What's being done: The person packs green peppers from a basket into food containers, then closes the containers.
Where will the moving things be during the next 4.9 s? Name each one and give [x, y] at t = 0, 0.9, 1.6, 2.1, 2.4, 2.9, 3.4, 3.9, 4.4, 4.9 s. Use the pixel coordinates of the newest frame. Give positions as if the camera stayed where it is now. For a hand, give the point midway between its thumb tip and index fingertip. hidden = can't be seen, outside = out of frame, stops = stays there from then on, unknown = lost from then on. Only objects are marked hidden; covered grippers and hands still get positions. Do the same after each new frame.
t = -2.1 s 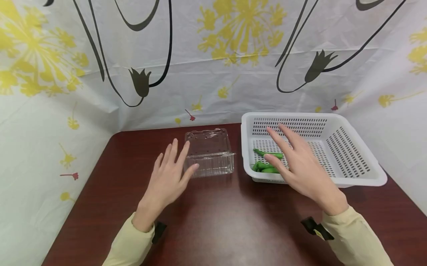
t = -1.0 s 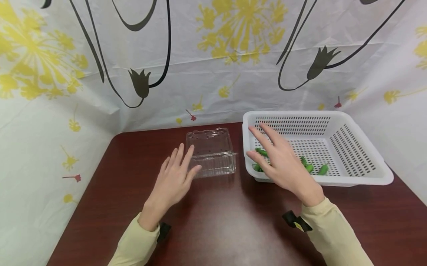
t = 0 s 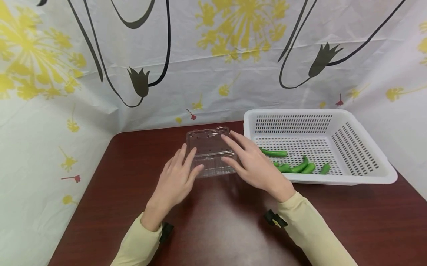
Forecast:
clear plastic clamshell container: [211, 152] [211, 152] [209, 155] [209, 157] [208, 157] [207, 159] stops
left hand: [203, 158] [203, 165] [198, 166] [189, 164] [188, 164] [186, 165] [186, 169] [187, 174] stops
right hand: [226, 148] [224, 160] [226, 169] [225, 172] [226, 175] [225, 179] [224, 185] [226, 187] [222, 182] [230, 170]

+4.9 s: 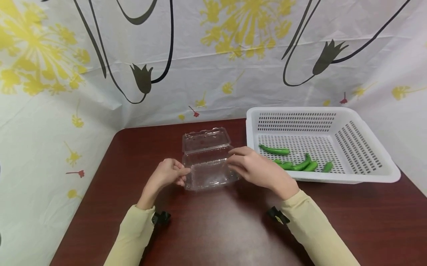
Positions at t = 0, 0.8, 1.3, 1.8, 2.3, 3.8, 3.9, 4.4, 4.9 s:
green pepper: [285, 166] hidden hidden hidden hidden [274, 165] [274, 165] [271, 155] [269, 144]
right hand: [232, 167] [245, 159] [251, 151] [260, 144] [264, 149] [269, 163] [268, 163] [268, 153] [268, 142]

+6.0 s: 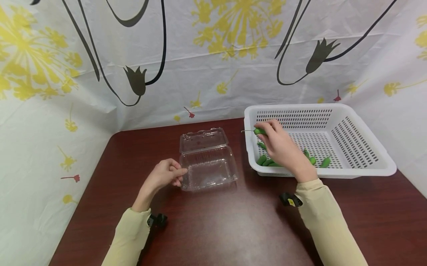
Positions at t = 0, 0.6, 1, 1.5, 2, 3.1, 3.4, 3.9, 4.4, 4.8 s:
green pepper: [262, 132] [245, 140] [238, 142] [230, 147] [221, 155] [213, 172] [212, 175] [211, 177] [209, 179] [207, 178]
right hand: [261, 131] [245, 137] [238, 140] [231, 147] [222, 155] [214, 172] [214, 173] [216, 174] [213, 177] [213, 175]

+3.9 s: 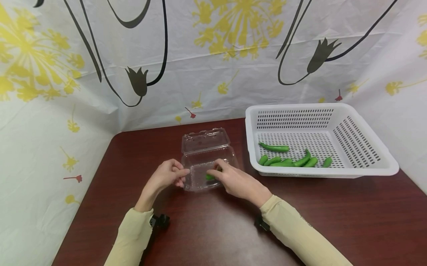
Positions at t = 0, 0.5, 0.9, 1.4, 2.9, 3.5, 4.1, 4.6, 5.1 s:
right hand: [218, 174] [214, 177] [214, 175] [219, 173] [223, 180] [221, 174] [229, 163] [234, 157] [241, 151]

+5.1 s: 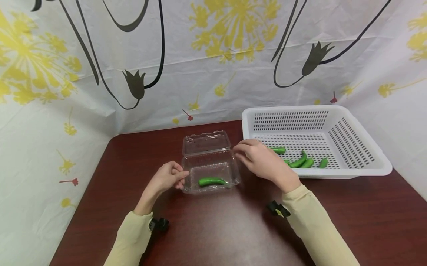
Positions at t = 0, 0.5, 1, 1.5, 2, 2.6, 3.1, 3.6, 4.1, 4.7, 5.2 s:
right hand: [238, 153] [246, 150] [251, 149] [256, 148] [263, 146] [265, 146] [270, 151] [271, 156] [272, 161] [277, 167] [277, 164]

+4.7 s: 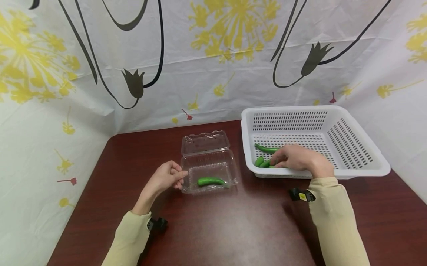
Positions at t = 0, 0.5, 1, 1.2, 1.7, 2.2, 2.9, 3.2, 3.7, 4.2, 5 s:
green pepper: [280, 164] [280, 162] [278, 156] [278, 154] [275, 150] [273, 144] [269, 140] [264, 139] [257, 140] [251, 142] [242, 145]
right hand: [276, 167] [276, 164] [276, 155] [277, 153] [275, 149] [273, 143] [270, 140] [266, 139] [258, 141] [253, 144] [244, 148]

